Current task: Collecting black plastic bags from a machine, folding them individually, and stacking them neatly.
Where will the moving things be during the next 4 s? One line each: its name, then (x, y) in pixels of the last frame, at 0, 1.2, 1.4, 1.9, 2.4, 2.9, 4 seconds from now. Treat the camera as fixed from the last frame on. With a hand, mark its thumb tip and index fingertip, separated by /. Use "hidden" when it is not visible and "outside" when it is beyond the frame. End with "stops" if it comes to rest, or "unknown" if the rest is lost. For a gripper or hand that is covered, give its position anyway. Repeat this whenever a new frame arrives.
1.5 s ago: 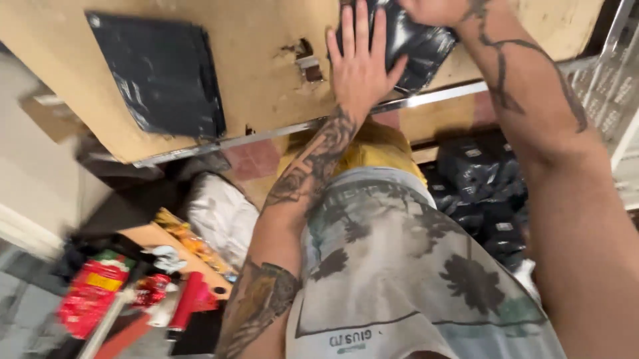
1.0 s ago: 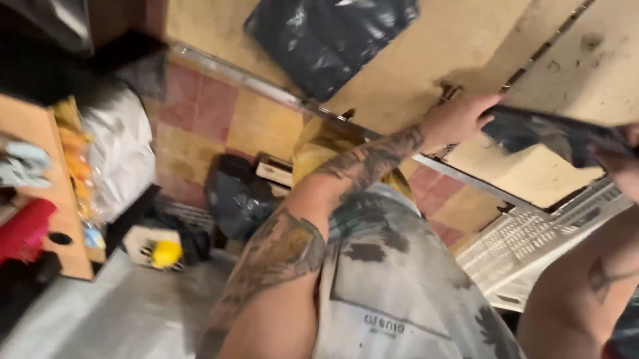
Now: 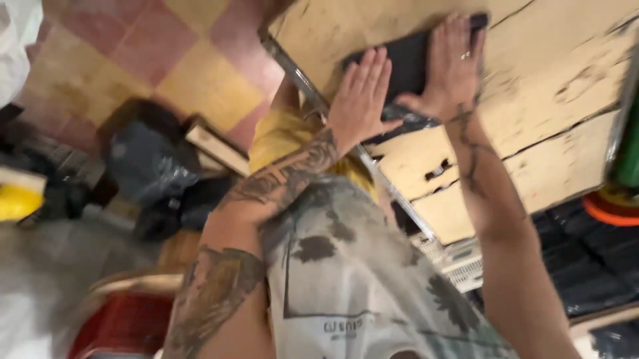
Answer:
black plastic bag: hidden (291, 214) (360, 232) (467, 321) hidden hidden hidden
black plastic bag: (409, 75) (314, 258) (394, 278) outside (471, 270) (465, 246) (469, 288)
left hand: (401, 120)/(384, 59) (284, 196)/(278, 186) (339, 225)/(356, 228) outside (400, 154)/(410, 132) (245, 114)/(238, 102) outside
right hand: (396, 99)/(433, 25) (375, 216)/(376, 208) (368, 226)/(380, 210) (462, 318)/(476, 320) (433, 221)/(427, 218) (424, 210)/(414, 214) (414, 161)/(453, 164)

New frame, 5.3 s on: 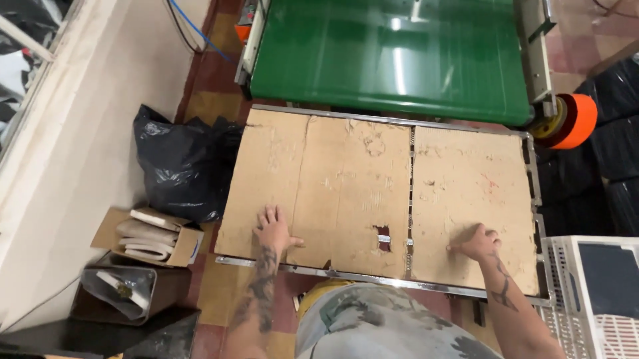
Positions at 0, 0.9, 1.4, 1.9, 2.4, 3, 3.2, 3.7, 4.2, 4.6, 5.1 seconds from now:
black plastic bag: hidden hidden hidden hidden hidden outside outside (367, 13) (311, 96) (282, 195) (267, 202)
black plastic bag: hidden hidden hidden hidden hidden outside outside (464, 40) (439, 149) stops
left hand: (303, 240)/(277, 205) (304, 244)/(276, 207) (304, 244)/(276, 206) (303, 243)/(276, 206) (310, 143)/(289, 116) (343, 110)/(344, 113) (328, 116)/(333, 113) (318, 94)/(323, 111) (310, 155)/(302, 153) (292, 265)/(305, 260) (308, 250)/(307, 254)
right hand: (447, 247)/(481, 227) (448, 247)/(483, 226) (448, 248)/(483, 226) (447, 248)/(480, 226) (449, 250)/(483, 230) (444, 145)/(442, 146) (441, 116)/(438, 119) (453, 127)/(451, 132) (403, 262)/(406, 268) (342, 254)/(347, 239) (348, 273)/(338, 246)

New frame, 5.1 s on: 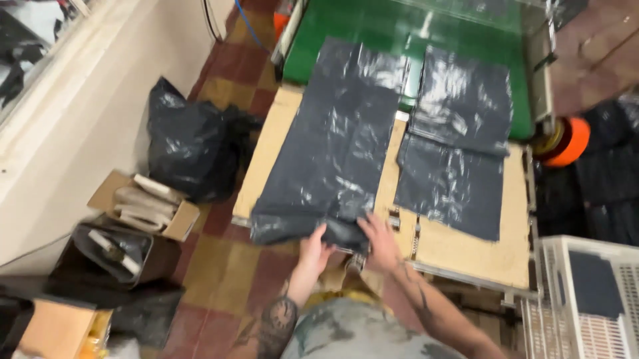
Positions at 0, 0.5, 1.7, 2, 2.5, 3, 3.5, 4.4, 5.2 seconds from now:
black plastic bag: (329, 145) (367, 136) (365, 121) (348, 162) (352, 171) (363, 183) (363, 173) (306, 192) (306, 192)
black plastic bag: (457, 145) (457, 145) (457, 145) (457, 145) (457, 145) (457, 145) (457, 145) (457, 145) (520, 204)
left hand: (329, 218)/(324, 226) (289, 190)/(295, 192) (314, 139)/(313, 131) (292, 169)/(300, 174) (310, 190)/(297, 187) (364, 219)/(367, 215) (377, 197)/(349, 179) (422, 213)/(427, 187) (469, 257)/(476, 223)
right hand: (363, 245)/(358, 218) (414, 249)/(413, 240) (395, 144)/(397, 134) (397, 194)/(383, 187) (318, 164)/(332, 153) (382, 215)/(383, 213) (356, 180)/(345, 167) (438, 258)/(437, 260) (485, 252)/(472, 247)

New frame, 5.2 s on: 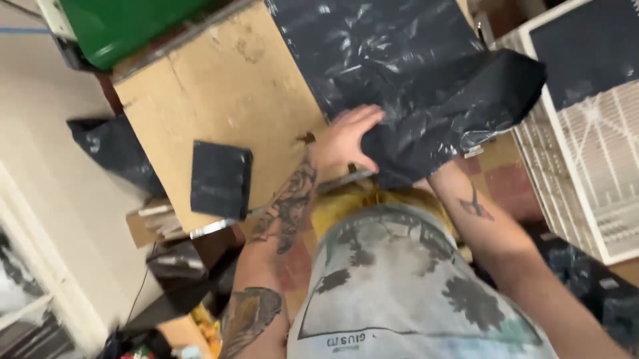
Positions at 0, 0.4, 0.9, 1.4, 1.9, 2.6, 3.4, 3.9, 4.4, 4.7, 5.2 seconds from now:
black plastic bag: (399, 75) (392, 59) (354, 85) (340, 42) (329, 54) (361, 80) (381, 78) (382, 76) (332, 103) (221, 177) (206, 185)
left hand: (377, 170)/(381, 110) (395, 140)/(402, 116) (283, 131)/(292, 121) (286, 41)/(288, 43) (294, 81)/(291, 69) (307, 131)/(301, 131) (400, 114)/(399, 115) (407, 117)/(381, 96) (339, 125)/(333, 112) (212, 192)/(210, 187) (239, 183)/(203, 176)
right hand: (418, 126)/(408, 122) (465, 100)/(457, 89) (481, 71)/(471, 69) outside (409, 25)/(409, 20) (310, 78)/(325, 53) (421, 110)/(424, 91) (357, 79)/(349, 56) (359, 68)/(362, 60) (249, 139)/(247, 135) (214, 193)/(194, 169)

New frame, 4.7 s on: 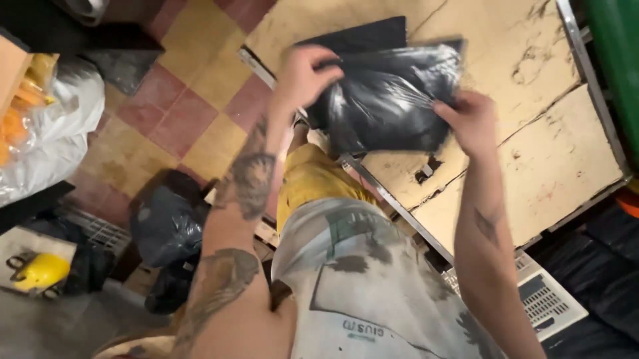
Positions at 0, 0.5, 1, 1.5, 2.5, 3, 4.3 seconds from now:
black plastic bag: (364, 35) (357, 59) (350, 81) (416, 134) hidden hidden hidden
black plastic bag: (389, 98) (355, 63) (359, 76) (441, 138) (545, 317) (542, 293) (542, 293)
left hand: (346, 76)/(345, 64) (358, 97)/(350, 39) (341, 59)/(329, 26) (418, 124)/(423, 95) (444, 201)/(444, 192) (393, 158)/(383, 145) (346, 51)/(331, 19)
right hand: (437, 107)/(441, 102) (333, 69)/(354, 18) (367, 69)/(390, 38) (420, 162)/(431, 143) (512, 303)/(507, 303) unknown

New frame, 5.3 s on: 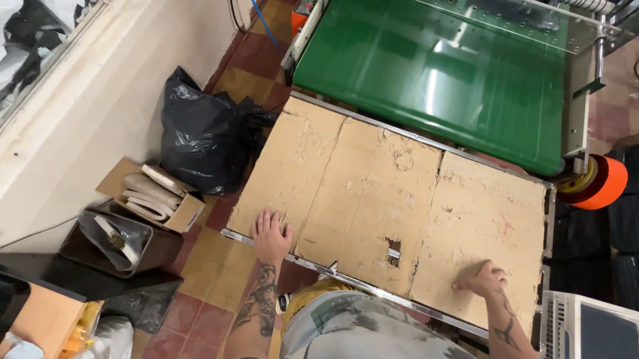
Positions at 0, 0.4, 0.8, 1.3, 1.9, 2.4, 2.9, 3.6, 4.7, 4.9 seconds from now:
black plastic bag: hidden hidden hidden hidden hidden hidden (368, 93) (350, 144) (310, 199) (309, 203)
black plastic bag: hidden hidden hidden hidden hidden hidden (491, 133) (490, 177) stops
left hand: (287, 226)/(278, 214) (265, 185)/(275, 176) (386, 306)/(391, 299) outside (409, 233)/(407, 236) (373, 127)/(376, 130) (342, 117)/(357, 121) (338, 181)/(326, 182) (275, 258)/(281, 258) (234, 253)/(239, 251)
right hand: (454, 285)/(490, 262) (451, 289)/(488, 262) (455, 285)/(492, 262) (457, 286)/(493, 265) (461, 264)/(474, 256) (478, 159)/(474, 160) (500, 145)/(479, 147) (423, 241)/(424, 247) (291, 258)/(290, 242) (288, 265)/(293, 230)

